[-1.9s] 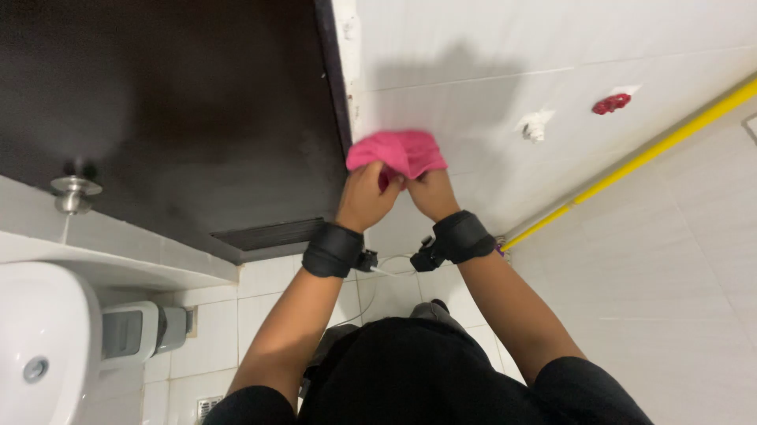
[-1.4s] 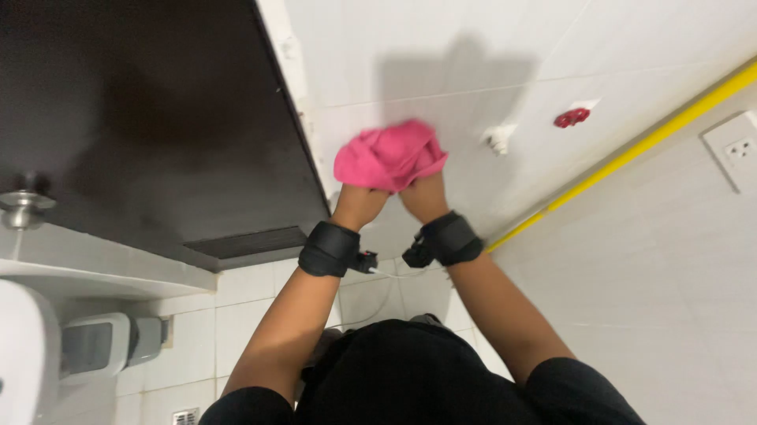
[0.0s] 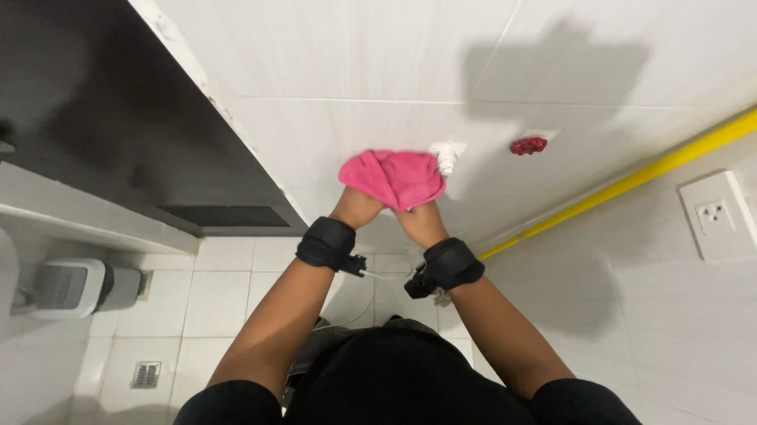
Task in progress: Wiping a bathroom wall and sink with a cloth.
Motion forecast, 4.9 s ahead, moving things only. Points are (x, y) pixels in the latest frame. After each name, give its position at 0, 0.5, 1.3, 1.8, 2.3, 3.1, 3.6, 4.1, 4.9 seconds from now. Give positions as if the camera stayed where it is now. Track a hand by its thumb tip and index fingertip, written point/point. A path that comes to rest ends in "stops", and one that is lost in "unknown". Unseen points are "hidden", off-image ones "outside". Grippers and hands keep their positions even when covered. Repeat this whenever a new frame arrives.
pink cloth: (393, 177) (371, 200) (224, 154) (247, 190) (276, 174) (394, 185) (469, 184) (501, 193) (631, 159)
left hand: (397, 185)/(394, 156) (376, 222)/(378, 206) (222, 173)/(207, 146) (245, 197)/(247, 179) (272, 191)/(278, 179) (390, 199)/(393, 181) (468, 202)/(468, 184) (499, 211)/(503, 193) (643, 187)/(642, 180)
right hand: (387, 202)/(391, 177) (370, 222)/(368, 195) (237, 179)/(228, 159) (248, 204)/(241, 187) (284, 197)/(279, 177) (394, 201)/(395, 180) (465, 198)/(467, 182) (499, 205)/(503, 190) (615, 172)/(614, 165)

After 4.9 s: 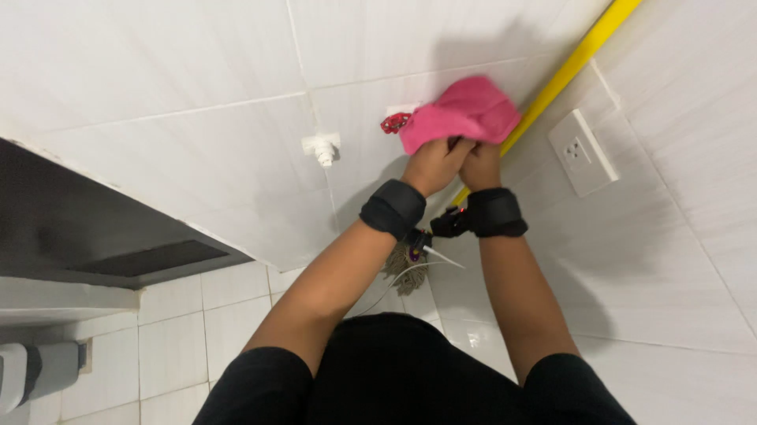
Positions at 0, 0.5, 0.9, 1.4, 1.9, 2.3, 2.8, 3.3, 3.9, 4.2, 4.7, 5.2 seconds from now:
pink cloth: (464, 114) (456, 127) (434, 97) (406, 112) (379, 150) (363, 154) (344, 156) (352, 153) (400, 149) (423, 143) (321, 189) (174, 215)
left hand: (473, 140)/(476, 133) (468, 153)/(468, 139) (435, 130)/(432, 121) (419, 130)/(415, 114) (402, 161)/(397, 150) (376, 171)/(375, 156) (361, 175)/(360, 163) (362, 175)/(364, 160) (412, 171)/(420, 154) (433, 163)/(441, 146) (319, 202)/(325, 192) (178, 255)/(191, 256)
right hand: (459, 131)/(457, 124) (453, 140)/(454, 126) (416, 121)/(416, 100) (400, 132)/(401, 111) (373, 166)/(380, 142) (365, 170)/(371, 149) (345, 172)/(349, 150) (349, 176)/(352, 155) (399, 166)/(414, 142) (420, 158)/(430, 139) (328, 205)/(330, 185) (154, 244)/(147, 231)

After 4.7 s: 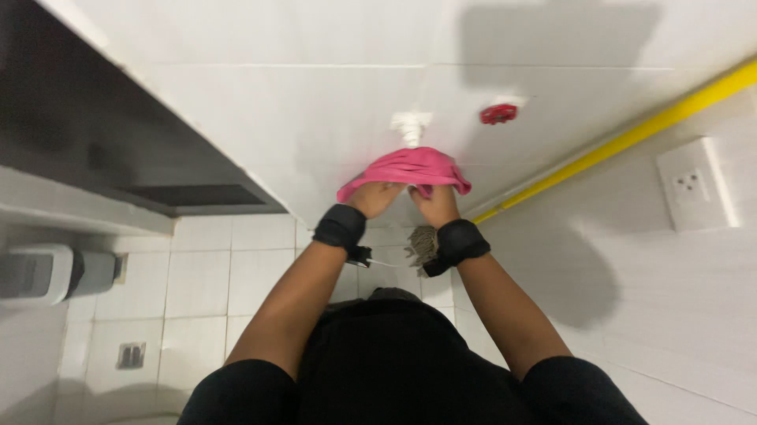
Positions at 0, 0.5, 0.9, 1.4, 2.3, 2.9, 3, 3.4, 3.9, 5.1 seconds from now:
pink cloth: (408, 170) (256, 168) (241, 162) (281, 118) (301, 170) (107, 95) (109, 97) (207, 163) (238, 162) (396, 173)
left hand: (405, 184)/(409, 173) (251, 208)/(260, 210) (241, 187)/(248, 177) (253, 146)/(257, 130) (287, 174)/(281, 189) (93, 123)/(69, 96) (91, 119)/(66, 91) (202, 173)/(199, 158) (231, 173)/(231, 161) (388, 180)/(381, 180)
right hand: (411, 188)/(419, 168) (238, 195)/(233, 181) (224, 185)/(222, 172) (288, 145)/(301, 124) (309, 196)/(305, 174) (142, 142)/(135, 107) (146, 142)/(137, 115) (214, 183)/(208, 158) (237, 181)/(237, 156) (403, 192)/(403, 170)

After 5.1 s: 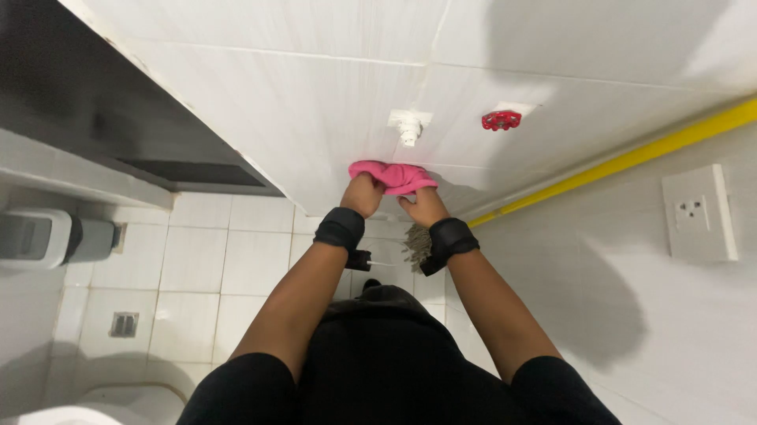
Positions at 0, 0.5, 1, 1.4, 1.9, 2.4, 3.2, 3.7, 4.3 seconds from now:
pink cloth: (393, 177) (369, 157) (332, 177) (370, 164) (487, 167) (534, 190) (621, 186) (619, 171) (573, 175)
left hand: (384, 183)/(377, 182) (368, 174)/(354, 171) (326, 184)/(329, 177) (365, 169)/(354, 174) (481, 184)/(478, 173) (544, 204)/(522, 208) (622, 201)/(625, 187) (628, 193)/(602, 192) (570, 186)/(564, 181)
right hand: (398, 197)/(400, 175) (373, 176)/(381, 150) (328, 191)/(342, 173) (378, 181)/(378, 182) (489, 180)/(496, 160) (537, 197)/(534, 183) (615, 189)/(619, 178) (610, 180)/(596, 175) (566, 183)/(567, 171)

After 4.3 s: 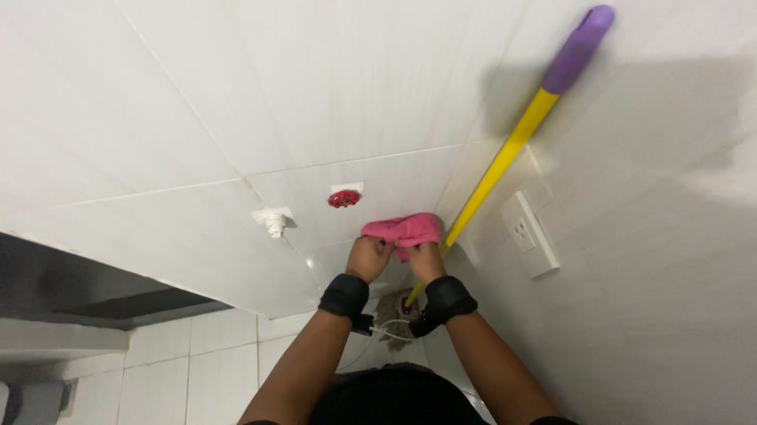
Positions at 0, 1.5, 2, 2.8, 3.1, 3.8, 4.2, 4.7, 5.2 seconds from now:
pink cloth: (403, 231) (362, 244) (251, 266) outside (54, 321) outside (91, 295) (182, 420) outside
left hand: (394, 242)/(392, 239) (350, 254)/(350, 247) (230, 275)/(231, 271) outside (36, 333)/(34, 317) outside (78, 313)/(84, 299) outside/(177, 417) outside
right hand: (405, 238)/(405, 228) (366, 254)/(363, 243) (252, 274)/(251, 263) outside (65, 330)/(52, 313) outside (101, 304)/(97, 294) outside/(185, 422) outside

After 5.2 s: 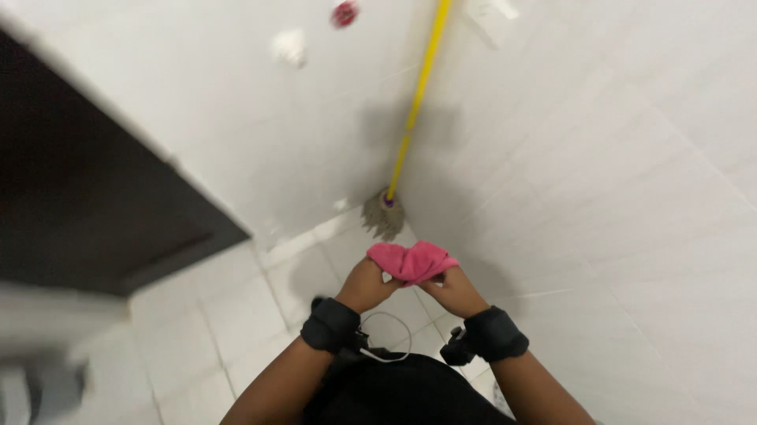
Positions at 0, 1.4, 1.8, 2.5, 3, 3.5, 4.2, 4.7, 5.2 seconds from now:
pink cloth: (412, 261) outside outside outside outside outside outside outside outside
left hand: (406, 283)/(407, 260) outside outside outside outside outside outside outside outside
right hand: (417, 282)/(417, 256) (97, 420)/(75, 424) (15, 424)/outside outside outside outside outside outside outside

